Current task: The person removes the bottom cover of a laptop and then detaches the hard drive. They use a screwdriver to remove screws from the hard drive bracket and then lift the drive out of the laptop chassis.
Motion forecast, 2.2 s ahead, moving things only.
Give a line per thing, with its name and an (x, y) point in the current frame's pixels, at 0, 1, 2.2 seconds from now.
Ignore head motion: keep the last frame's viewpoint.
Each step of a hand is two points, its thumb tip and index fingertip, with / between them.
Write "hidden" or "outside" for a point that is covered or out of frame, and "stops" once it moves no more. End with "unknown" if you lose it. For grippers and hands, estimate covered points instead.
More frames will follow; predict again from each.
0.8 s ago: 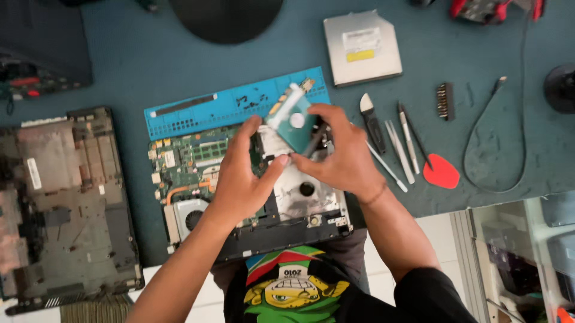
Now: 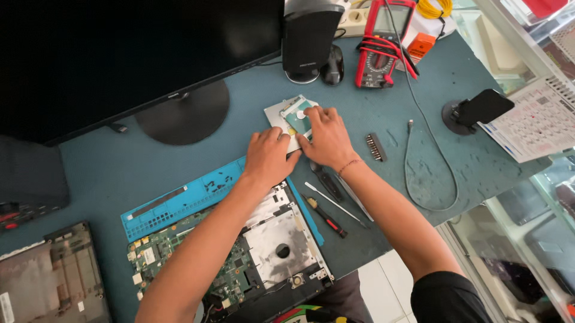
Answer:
black and red screwdriver: (326, 217) (331, 220) (337, 209)
left hand: (300, 151)/(286, 144) outside outside/(143, 317)
right hand: (300, 139)/(307, 114) (307, 223)/(308, 226) (312, 214)/(308, 211)

